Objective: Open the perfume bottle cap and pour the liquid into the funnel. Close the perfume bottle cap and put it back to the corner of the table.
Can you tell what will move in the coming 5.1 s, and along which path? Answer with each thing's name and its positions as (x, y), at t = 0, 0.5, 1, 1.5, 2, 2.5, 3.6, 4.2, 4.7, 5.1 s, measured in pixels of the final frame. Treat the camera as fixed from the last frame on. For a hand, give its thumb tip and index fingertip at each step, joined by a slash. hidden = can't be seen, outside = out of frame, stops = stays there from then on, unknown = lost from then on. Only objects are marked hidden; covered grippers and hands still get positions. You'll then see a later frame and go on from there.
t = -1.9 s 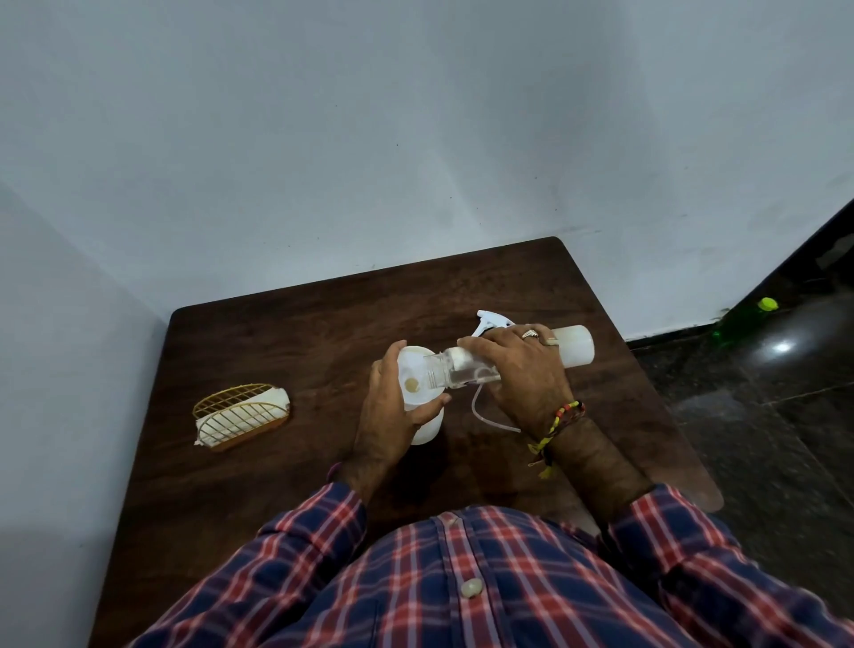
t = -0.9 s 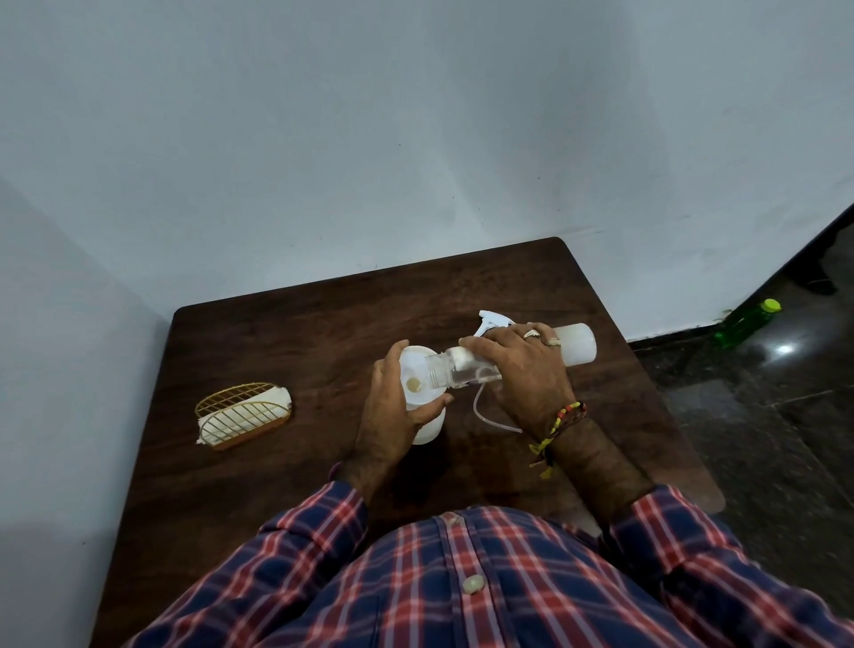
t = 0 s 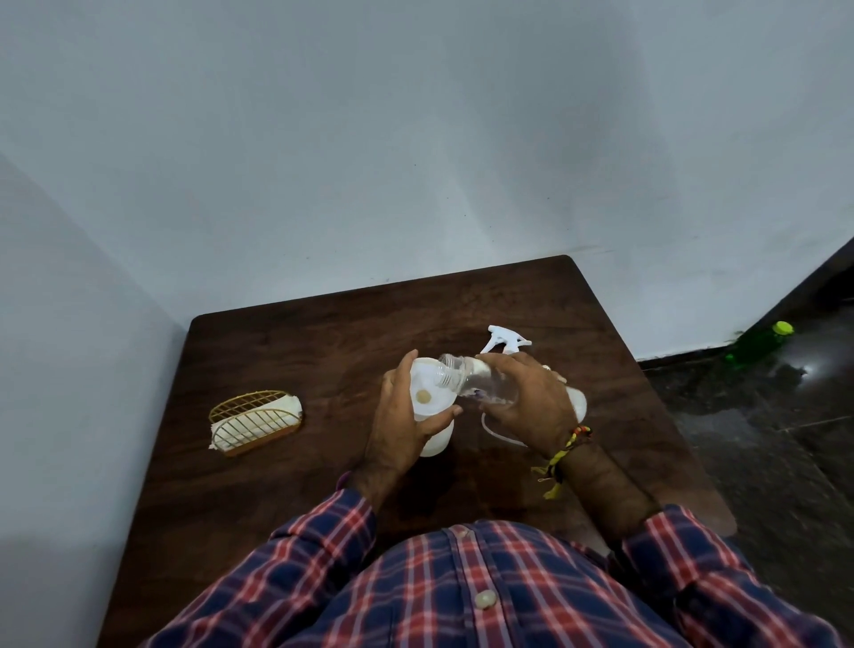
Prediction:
clear perfume bottle: (507, 386) (504, 385) (501, 409) (496, 431) (466, 455) (480, 481) (455, 479) (430, 478) (403, 490) (403, 498)
purple bottle cap: hidden hidden (361, 487) (361, 479) (396, 375) (433, 417) (394, 428) (368, 417) (341, 422) (337, 425)
left hand: (460, 406)/(415, 350) (437, 393)/(383, 345) (384, 497)/(363, 455) (377, 480)/(357, 450) (415, 374)/(378, 358) (448, 425)/(424, 390) (394, 431)/(375, 385) (326, 422)/(322, 388) (310, 431)/(300, 389) (329, 430)/(316, 387)
right hand: (475, 403)/(477, 358) (477, 395)/(500, 358) (476, 409)/(502, 375) (470, 434)/(499, 395) (432, 465)/(464, 417) (441, 485)/(468, 429) (417, 496)/(440, 429) (388, 491)/(416, 432) (362, 492)/(389, 443) (361, 500)/(378, 450)

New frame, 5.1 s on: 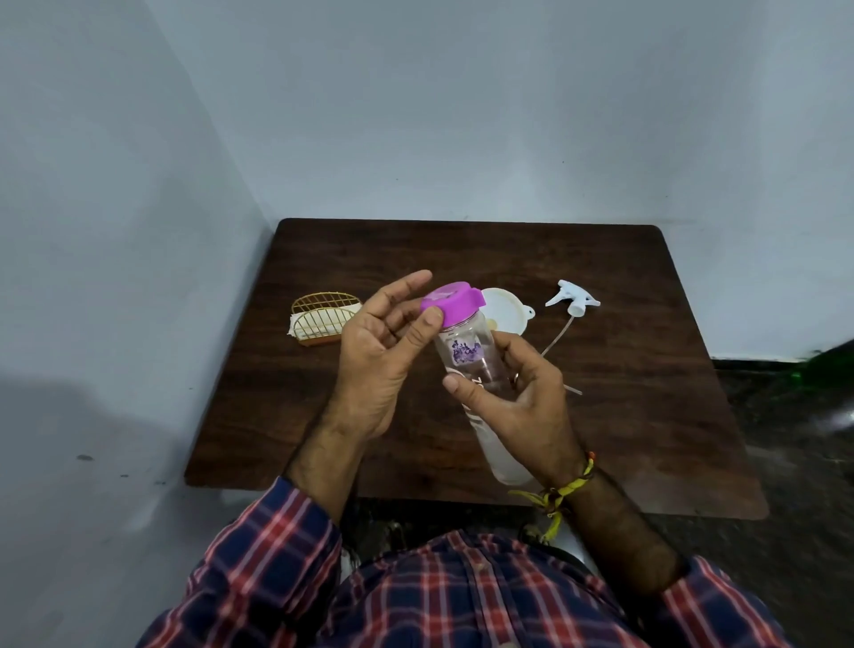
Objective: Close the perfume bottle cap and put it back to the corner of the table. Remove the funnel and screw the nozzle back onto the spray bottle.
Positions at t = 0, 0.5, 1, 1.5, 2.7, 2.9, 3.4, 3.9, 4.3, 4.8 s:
clear perfume bottle: (483, 387) (441, 375) (405, 392) (393, 366) (341, 213) (344, 214) stops
purple bottle cap: (452, 303) (394, 328) (353, 353) (365, 311) (331, 174) stops
left hand: (439, 310)/(425, 277) (420, 322)/(400, 308) (382, 352)/(366, 326) (336, 396)/(305, 390) (366, 387)/(272, 374) (366, 387)/(269, 372) (363, 388)/(273, 373) (344, 396)/(284, 374) (430, 393)/(413, 359) (511, 355)/(476, 318)
right hand: (448, 379)/(467, 344) (417, 389)/(444, 340) (374, 402)/(393, 356) (366, 359)/(392, 329) (326, 209)/(349, 201) (327, 214)/(355, 199) (340, 248)/(376, 230) (365, 342)/(380, 324) (422, 351)/(420, 343) (600, 315)/(601, 327)

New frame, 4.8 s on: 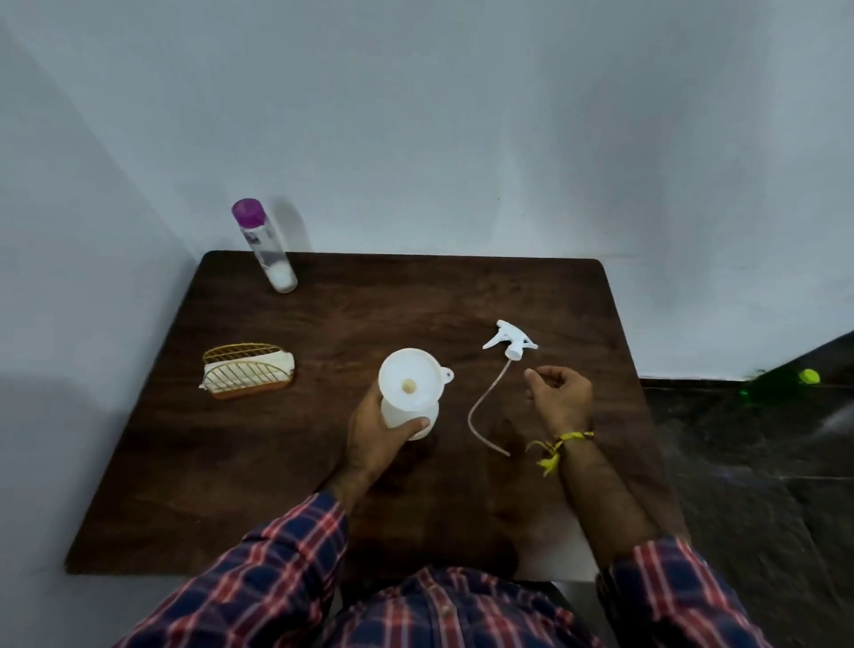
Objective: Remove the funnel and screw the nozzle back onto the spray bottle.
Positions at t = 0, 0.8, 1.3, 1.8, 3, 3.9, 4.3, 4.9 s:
white funnel: (411, 379) (411, 379) (415, 374) (372, 328) (363, 276) (345, 274) stops
white spray nozzle with tube: (512, 338) (512, 338) (512, 338) (512, 338) (512, 338) (517, 340) (513, 335) (536, 233)
left hand: (429, 419)/(395, 375) (428, 409)/(404, 379) (447, 398)/(397, 347) (398, 315)/(352, 312) (348, 283)/(347, 264) (447, 425)/(428, 364) (428, 406)/(415, 364) (419, 405)/(394, 363)
right hand: (527, 370)/(532, 378) (508, 350)/(523, 358) (508, 356)/(529, 364) (454, 394)/(468, 365) (456, 364)/(452, 358) (490, 358)/(502, 350) (513, 348)/(532, 342) (515, 249)/(537, 254)

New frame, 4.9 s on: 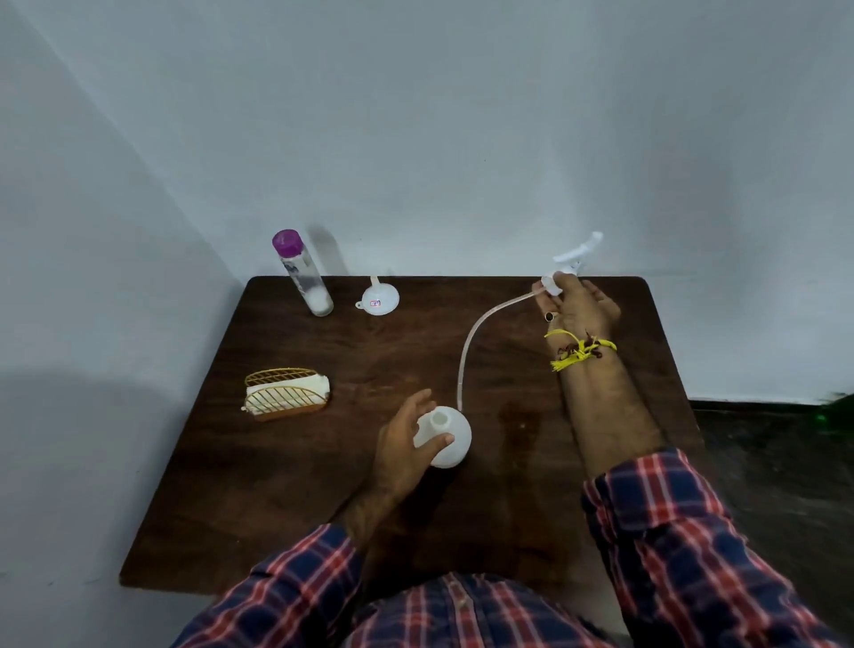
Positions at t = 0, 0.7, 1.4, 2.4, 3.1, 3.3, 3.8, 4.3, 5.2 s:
white spray nozzle with tube: (572, 258) (559, 297) (445, 395) (451, 415) (452, 423) (453, 425) (455, 429) (453, 430) (446, 431)
white spray bottle: (443, 437) (443, 437) (448, 445) (449, 444) (451, 456) stops
left hand: (452, 436)/(427, 391) (448, 435)/(431, 393) (452, 435)/(445, 418) (448, 428)/(445, 421) (459, 456)/(448, 430) (458, 455)/(457, 435) (452, 464)/(450, 435) (460, 468)/(446, 433) (453, 468)/(441, 431)
right hand: (550, 277)/(574, 280) (534, 312)/(565, 311) (446, 405)/(438, 387) (431, 425)/(440, 412) (424, 434)/(449, 430) (424, 438)/(453, 435) (444, 449)/(451, 437) (455, 447)/(451, 426) (445, 445)/(445, 432)

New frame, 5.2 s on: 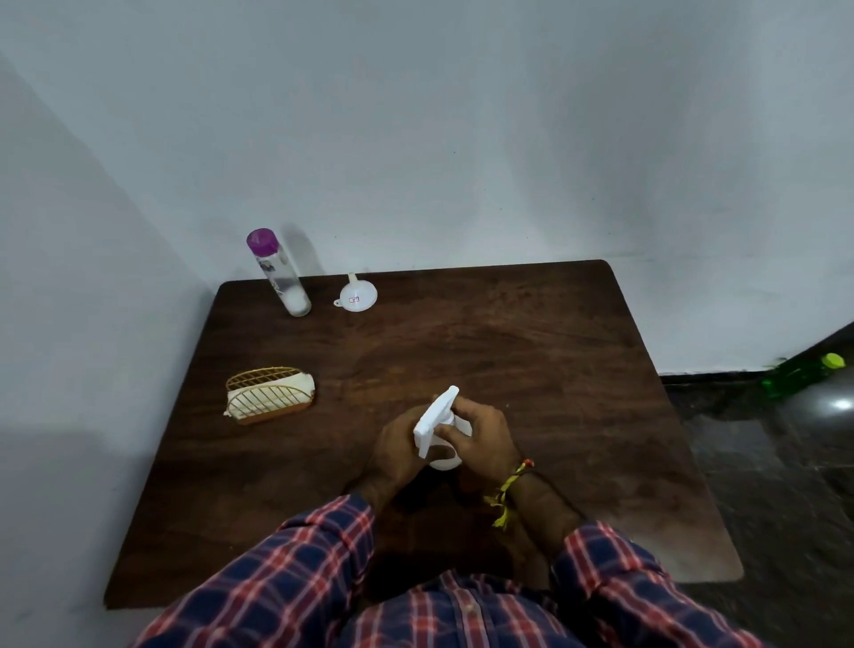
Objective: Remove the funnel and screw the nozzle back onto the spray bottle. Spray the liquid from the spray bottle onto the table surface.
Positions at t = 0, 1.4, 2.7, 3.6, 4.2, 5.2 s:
white spray nozzle with tube: (436, 414) (429, 411) (457, 416) (444, 406) (441, 426) (492, 457)
white spray bottle: (444, 444) (433, 445) (470, 507) (479, 512) (499, 529) (598, 538)
left hand: (446, 448)/(431, 415) (448, 444)/(419, 419) (417, 497)/(405, 470) (372, 537)/(356, 445) (371, 536)/(358, 444) (374, 510)/(356, 442)
right hand: (438, 425)/(436, 414) (422, 422)/(430, 421) (428, 426)/(431, 437) (425, 426)/(425, 430) (413, 434)/(445, 426) (464, 475)/(473, 452)

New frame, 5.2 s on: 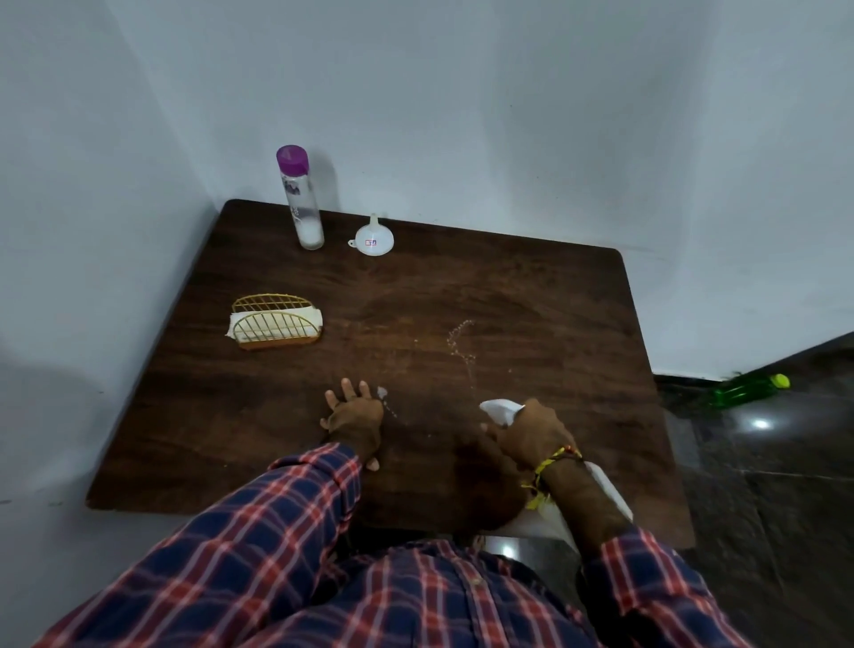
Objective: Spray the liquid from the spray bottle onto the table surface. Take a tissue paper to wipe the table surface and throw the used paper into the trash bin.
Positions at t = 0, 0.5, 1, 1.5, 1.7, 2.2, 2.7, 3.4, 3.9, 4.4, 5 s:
white spray nozzle with tube: (503, 412) (495, 357) (501, 410) (549, 392) (550, 383) (544, 360) (592, 255) (553, 194) (541, 199) stops
white spray bottle: (595, 494) (547, 459) (596, 493) (564, 503) (560, 493) (559, 464) (570, 310) (530, 245) (524, 240) stops
left hand: (374, 448)/(360, 383) (368, 470)/(360, 384) (368, 464)/(362, 382) (373, 470)/(363, 383) (383, 462)/(359, 379) (433, 391)/(399, 329) (440, 312)/(419, 301) (435, 317)/(413, 302) (434, 319)/(412, 305) (433, 317)/(413, 308) (401, 354)/(395, 337)
right hand: (476, 425)/(482, 406) (471, 363)/(490, 362) (481, 414)/(493, 403) (522, 396)/(540, 399) (519, 387)/(535, 383) (522, 365)/(540, 369) (563, 260)/(569, 256) (528, 214)/(551, 216) (538, 221)/(536, 208) (542, 230)/(546, 211) (502, 336)/(510, 332)

